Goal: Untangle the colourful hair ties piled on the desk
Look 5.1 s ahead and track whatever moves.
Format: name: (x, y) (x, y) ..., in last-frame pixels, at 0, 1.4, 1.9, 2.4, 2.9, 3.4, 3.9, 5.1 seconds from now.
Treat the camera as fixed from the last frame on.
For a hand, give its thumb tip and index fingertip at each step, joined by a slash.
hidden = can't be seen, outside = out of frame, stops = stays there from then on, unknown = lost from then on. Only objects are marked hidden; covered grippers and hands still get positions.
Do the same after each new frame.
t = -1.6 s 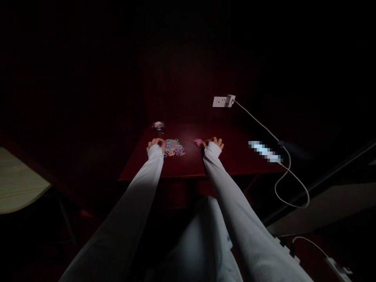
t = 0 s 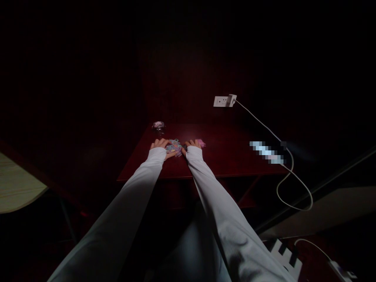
left hand: (174, 152)/(171, 146) (166, 142)/(167, 143) (165, 141)/(166, 142) (164, 141)/(166, 142) (164, 142)/(166, 142) (164, 141)/(167, 140) (164, 142)/(167, 141) (172, 146)/(175, 142)
right hand: (182, 148)/(183, 145) (182, 147)/(180, 147) (177, 150)/(176, 148) (171, 150)/(174, 150) (173, 151)/(174, 151) (177, 149)/(176, 149) (180, 147)/(179, 149) (177, 145)/(175, 145)

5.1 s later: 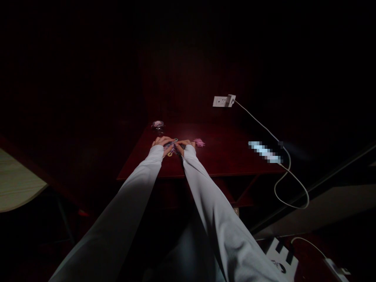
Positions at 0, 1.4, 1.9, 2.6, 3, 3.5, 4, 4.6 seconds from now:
left hand: (171, 145)/(174, 141) (170, 144)/(171, 146) (170, 146)/(171, 148) (170, 143)/(172, 145) (172, 144)/(172, 146) (174, 148)/(173, 141) (177, 154)/(176, 142) (177, 152)/(179, 143)
right hand: (176, 145)/(174, 144) (174, 146)/(173, 147) (175, 149)/(174, 151) (183, 145)/(180, 148) (189, 139)/(186, 142) (203, 136)/(201, 136) (200, 138)/(198, 138) (206, 138)/(205, 137)

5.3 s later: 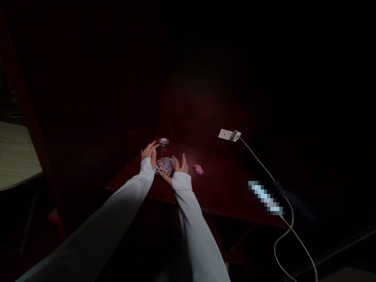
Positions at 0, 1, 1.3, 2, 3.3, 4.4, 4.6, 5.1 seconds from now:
left hand: (152, 148)/(159, 145) (152, 159)/(148, 157) (160, 163)/(154, 158) (163, 152)/(169, 153) (173, 151)/(176, 156) (172, 149)/(169, 157) stops
right hand: (164, 173)/(173, 156) (173, 161)/(174, 156) (170, 163)/(172, 154) (178, 158)/(175, 156) (172, 172)/(170, 162) (178, 158)/(176, 157) (172, 165)/(172, 164) (169, 164)/(169, 165)

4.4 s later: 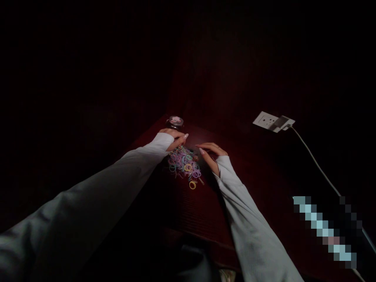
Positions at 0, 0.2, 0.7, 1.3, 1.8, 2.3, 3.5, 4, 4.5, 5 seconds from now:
left hand: (187, 135)/(182, 145) (187, 134)/(182, 145) (187, 136)/(183, 145) (188, 137)/(183, 147) (187, 137)/(184, 147) (190, 143)/(197, 144) (192, 146)/(195, 145) (191, 146)/(195, 146) (190, 151)/(194, 150) (172, 123)/(172, 132)
right hand: (197, 150)/(192, 147) (186, 159)/(186, 156) (181, 157)/(181, 158) (190, 156)/(188, 151) (180, 190)/(187, 152) (182, 171)/(188, 144) (205, 152)/(206, 153) (199, 145)/(203, 146) unknown

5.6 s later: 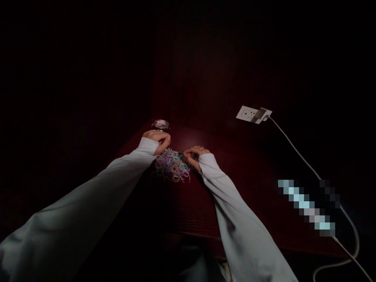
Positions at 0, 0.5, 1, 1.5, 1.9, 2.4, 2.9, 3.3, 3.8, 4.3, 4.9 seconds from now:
left hand: (168, 138)/(166, 144) (171, 142)/(166, 149) (171, 143)/(167, 151) (173, 143)/(168, 151) (173, 142)/(168, 150) (175, 138)/(173, 151) (182, 147)/(171, 153) (183, 144)/(174, 153) (182, 147)/(174, 155) (177, 151)/(168, 153) (176, 152)/(169, 153)
right hand: (183, 154)/(181, 154) (176, 163)/(177, 161) (183, 155)/(181, 154) (174, 161)/(172, 155) (165, 163)/(169, 163) (168, 153)/(174, 157) (175, 149)/(181, 152) (179, 150)/(181, 148) (182, 152)/(180, 148) (175, 171)/(175, 167) (174, 175)/(173, 169)

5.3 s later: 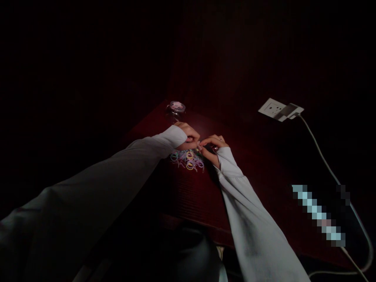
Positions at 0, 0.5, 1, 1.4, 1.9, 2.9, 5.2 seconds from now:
small pink hair tie: hidden hidden (200, 141) (266, 125) (241, 139) hidden hidden
right hand: (194, 147)/(196, 147) (194, 148)/(194, 145) (199, 142)/(197, 143) (260, 129)/(256, 129) (244, 135)/(240, 138) (198, 140)/(198, 141) (212, 132)/(196, 131)

